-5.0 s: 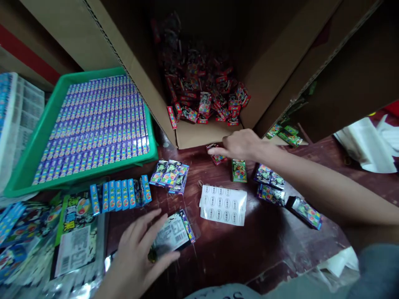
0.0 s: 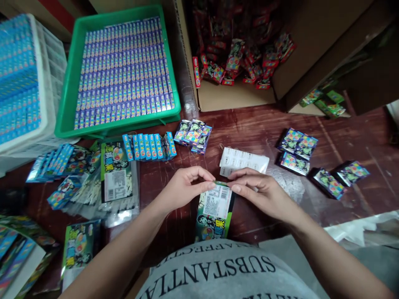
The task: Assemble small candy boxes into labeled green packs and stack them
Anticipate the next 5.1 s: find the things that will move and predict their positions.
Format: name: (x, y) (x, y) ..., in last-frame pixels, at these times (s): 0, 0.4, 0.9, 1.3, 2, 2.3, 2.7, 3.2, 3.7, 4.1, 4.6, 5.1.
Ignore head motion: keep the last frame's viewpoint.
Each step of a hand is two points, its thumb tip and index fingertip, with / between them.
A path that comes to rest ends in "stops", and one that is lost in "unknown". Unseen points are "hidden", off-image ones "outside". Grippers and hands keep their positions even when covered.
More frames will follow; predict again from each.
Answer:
green printed candy pack: (215, 213) (224, 207) (227, 209) (224, 217) (223, 223) (223, 233) (226, 234) (230, 240) (228, 248) (171, 259) (65, 257) (61, 272)
green printed candy pack: (116, 171) (116, 171) (116, 171) (116, 171) (116, 171) (116, 171) (116, 171) (116, 171) (116, 171) (116, 171) (122, 179) (158, 221)
left hand: (217, 186)/(213, 184) (234, 178)/(230, 178) (234, 182)/(234, 178) (231, 189)/(228, 183) (203, 236)/(200, 213) (209, 218)/(208, 203) (216, 209)/(214, 202) (227, 221)/(224, 211) (221, 226)/(220, 224) (157, 282)/(122, 246) (82, 268)/(44, 267) (135, 235)/(142, 224)
right hand: (236, 187)/(231, 188) (245, 151)/(240, 151) (248, 179)/(239, 161) (242, 186)/(237, 166) (244, 204)/(263, 172) (237, 211)/(250, 175) (242, 213)/(255, 174) (250, 211)/(252, 171) (232, 222)/(233, 214) (160, 221)/(161, 212) (122, 228)/(112, 213) (144, 271)/(116, 243)

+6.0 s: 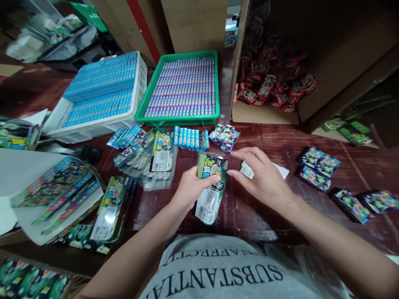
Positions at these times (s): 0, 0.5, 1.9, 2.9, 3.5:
green printed candy pack: (211, 188) (214, 190) (214, 192) (213, 196) (203, 199)
small blue candy box: (205, 140) (205, 140) (205, 140) (204, 143) (213, 167)
left hand: (222, 178)/(215, 171) (205, 171)/(205, 168) (203, 167)/(203, 164) (205, 165)/(206, 167) (196, 181)/(207, 175)
right hand: (232, 171)/(231, 154) (224, 180)/(221, 177) (220, 168)/(216, 163) (204, 152)/(195, 130) (214, 177)/(212, 157)

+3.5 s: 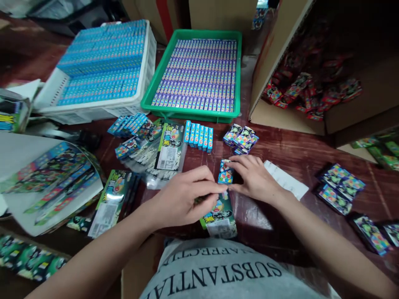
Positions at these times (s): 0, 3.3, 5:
right hand: (228, 186)/(227, 163) (280, 237)/(277, 211) outside

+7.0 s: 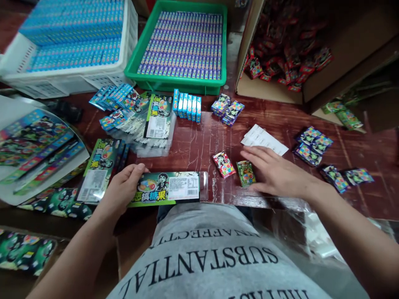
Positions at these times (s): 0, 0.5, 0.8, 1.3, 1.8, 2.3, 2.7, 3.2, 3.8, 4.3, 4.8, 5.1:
green printed candy pack: (166, 188) (165, 184) (166, 183) (168, 182) (183, 176) (193, 169) (222, 155) (222, 168) (222, 160) (228, 160) (240, 161) (240, 160)
white sticker sheet: (264, 140) (264, 140) (264, 140) (264, 140) (264, 140) (264, 140) (264, 140) (264, 140) (264, 140) (264, 140) (260, 146) (260, 147)
small green candy box: (246, 173) (230, 162) (230, 163) (224, 174) (223, 167) (223, 164) hidden hidden hidden hidden hidden hidden
small red candy box: (223, 164) (219, 163) (216, 164) (211, 177) (213, 169) hidden hidden hidden hidden hidden hidden hidden
left hand: (147, 167)/(147, 175) (146, 163)/(146, 172) (146, 161)/(147, 171) (150, 158)/(150, 167) (161, 158)/(163, 167) (169, 152)/(169, 162) (190, 161)/(191, 165) (215, 151)/(217, 145) (219, 139)/(219, 141) (229, 142)/(228, 142) (251, 144)/(250, 145) (251, 144)/(250, 144)
right hand: (246, 180)/(240, 155) (237, 172)/(228, 153) (233, 182)/(229, 157) (221, 193)/(207, 168) (226, 188)/(217, 155) (228, 179)/(218, 153) (240, 144)/(243, 134) (237, 155)/(237, 143) (235, 143)/(233, 143) (251, 138)/(246, 141) (259, 125)/(256, 129) (263, 122)/(263, 122)

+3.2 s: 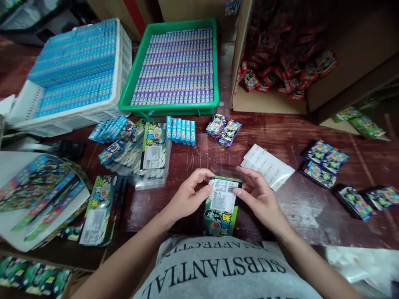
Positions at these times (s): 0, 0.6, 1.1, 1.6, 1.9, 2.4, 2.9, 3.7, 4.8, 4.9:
green printed candy pack: (221, 208) (221, 200) (227, 199) (242, 194) (242, 193) (241, 193) (239, 200) (213, 189) (78, 231) (95, 220)
left hand: (213, 187)/(215, 178) (217, 173)/(217, 175) (228, 175)/(227, 174) (253, 172)/(253, 172) (253, 171)/(252, 172) (248, 170)/(250, 169) (249, 181)/(249, 175) (187, 190)/(182, 176) (50, 264)/(45, 258) (73, 250)/(58, 254)
right hand: (237, 191)/(237, 176) (234, 179)/(232, 177) (251, 173)/(247, 173) (261, 148)/(259, 151) (266, 145)/(265, 143) (267, 165)/(266, 171) (257, 178)/(251, 174) (257, 179)/(251, 171) (91, 191)/(89, 185) (93, 189)/(92, 183)

